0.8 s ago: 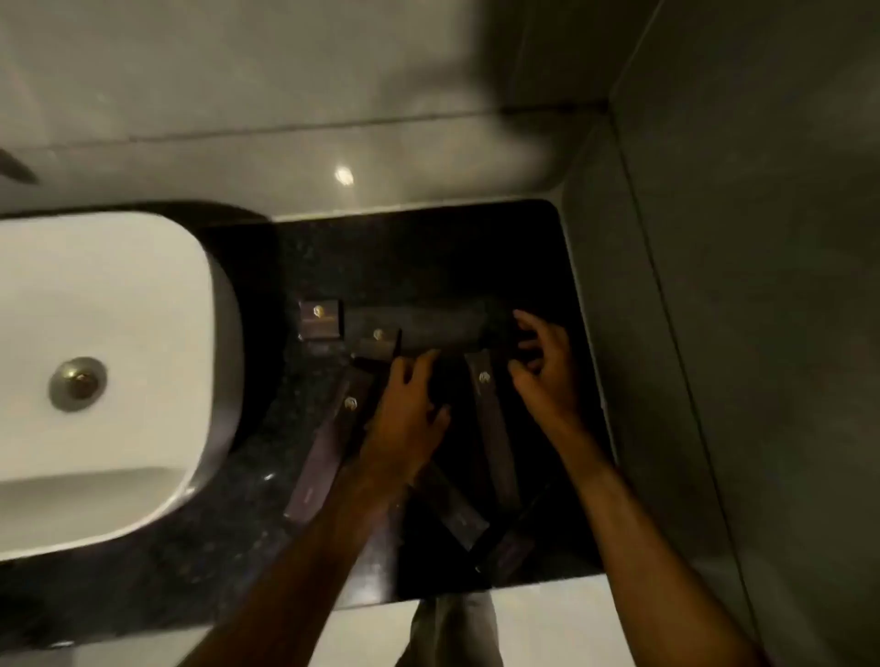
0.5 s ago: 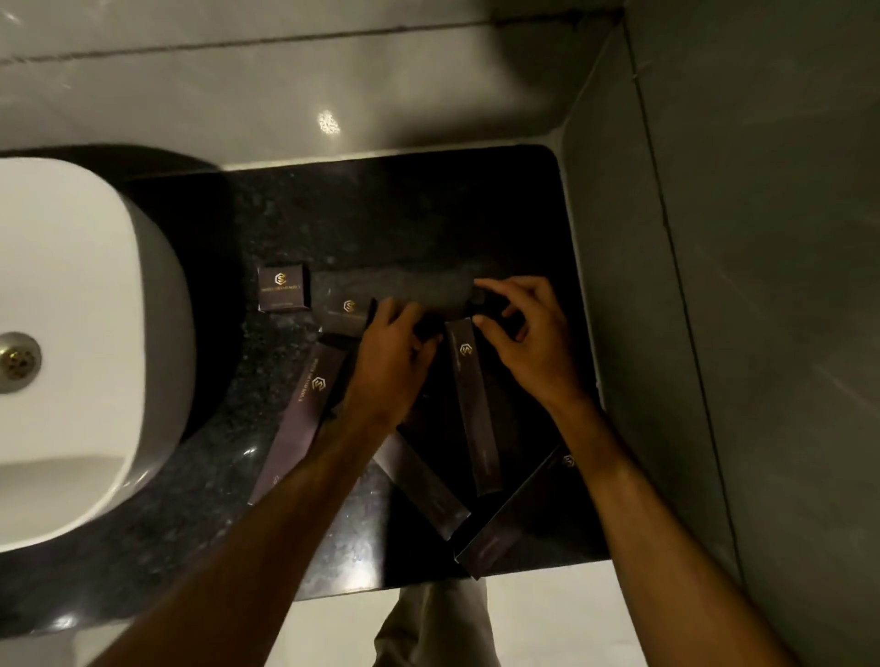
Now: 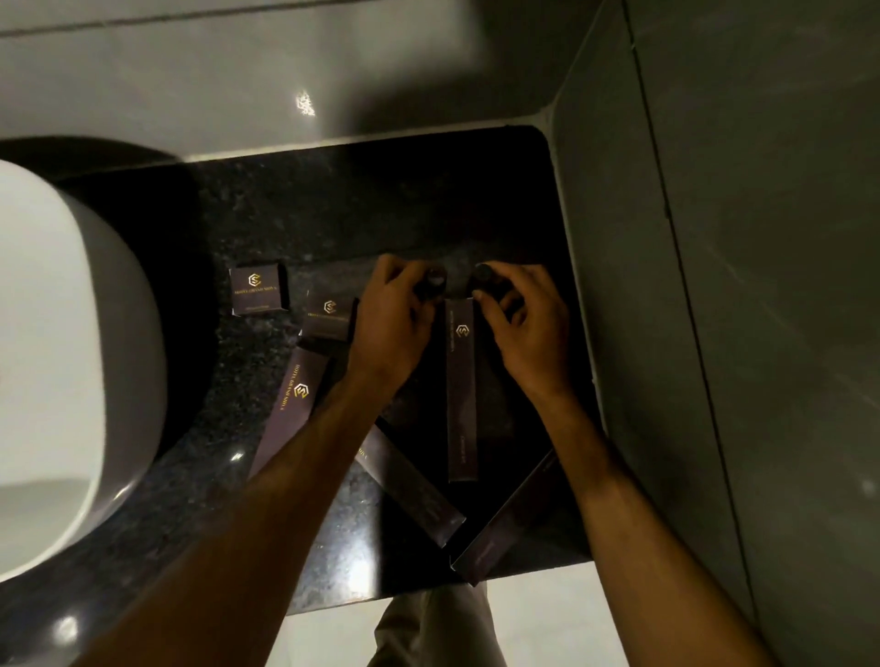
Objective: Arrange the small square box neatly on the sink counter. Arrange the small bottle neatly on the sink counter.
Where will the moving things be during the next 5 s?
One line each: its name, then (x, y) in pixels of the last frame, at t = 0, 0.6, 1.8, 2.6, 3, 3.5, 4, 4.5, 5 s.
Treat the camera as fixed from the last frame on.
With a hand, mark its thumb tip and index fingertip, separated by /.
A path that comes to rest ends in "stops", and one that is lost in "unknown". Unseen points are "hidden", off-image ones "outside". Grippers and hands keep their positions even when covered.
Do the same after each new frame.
small square brown box: (257, 289) (257, 289) (257, 289) (259, 289) (313, 337) (300, 328) stops
small square brown box: (329, 315) (329, 315) (329, 315) (325, 315) (357, 325) stops
long rectangular brown box: (285, 424) (285, 424) (289, 429) (328, 506) stops
long rectangular brown box: (404, 480) (404, 480) (383, 466) (388, 527) stops
left hand: (429, 302)/(434, 272) (465, 391)/(427, 327) (279, 515)/(262, 448) (256, 341)/(229, 250) (307, 374)/(293, 307) (293, 366)/(278, 302) (290, 364)/(273, 303) (288, 357)/(235, 286) (451, 309)/(422, 258)
right hand: (480, 295)/(489, 270) (529, 386)/(541, 360) (342, 524)/(359, 463) (318, 361)/(330, 282) (367, 359)/(355, 300) (358, 359)/(353, 301) (360, 355)/(359, 305) (353, 364)/(369, 286) (474, 301)/(491, 267)

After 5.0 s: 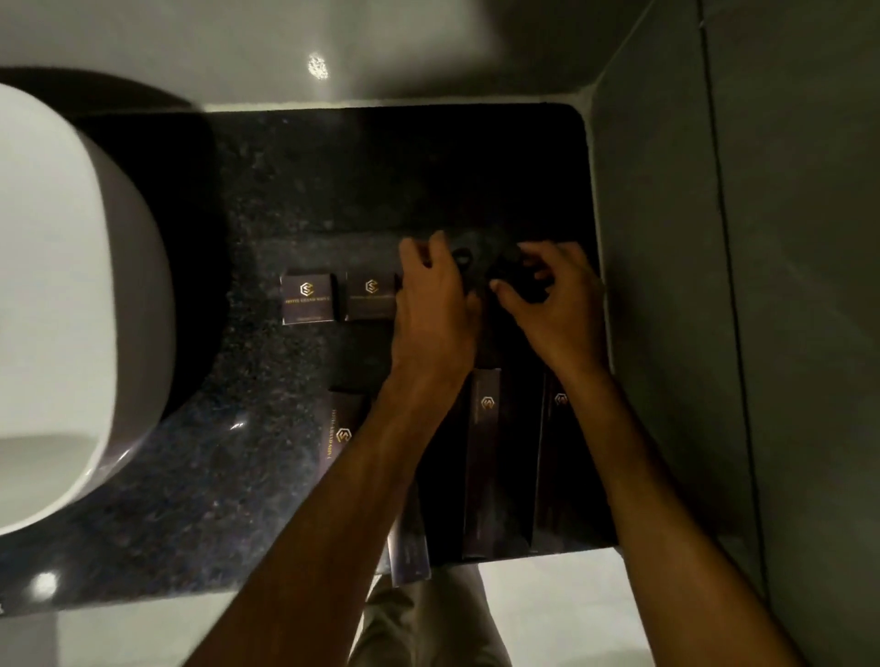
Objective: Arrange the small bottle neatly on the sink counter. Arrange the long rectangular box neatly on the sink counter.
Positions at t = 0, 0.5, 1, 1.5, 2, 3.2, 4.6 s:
long rectangular brown box: (337, 461) (337, 461) (327, 471) (317, 481) (311, 481) (309, 488) (312, 490)
long rectangular brown box: (407, 516) (407, 516) (407, 516) (372, 484) stops
long rectangular brown box: (553, 457) (553, 457) (553, 457) (553, 457) (553, 457) (553, 457) (532, 459)
left hand: (474, 289)/(448, 234) (472, 299)/(469, 267) (416, 378)/(409, 344) (308, 533)/(294, 457) (310, 542)/(287, 460) (312, 544)/(274, 455) (490, 514)/(476, 427)
right hand: (496, 282)/(515, 249) (508, 293)/(522, 274) (503, 381)/(512, 340) (373, 521)/(371, 445) (374, 521)/(377, 442) (392, 525)/(407, 443) (536, 515)/(544, 452)

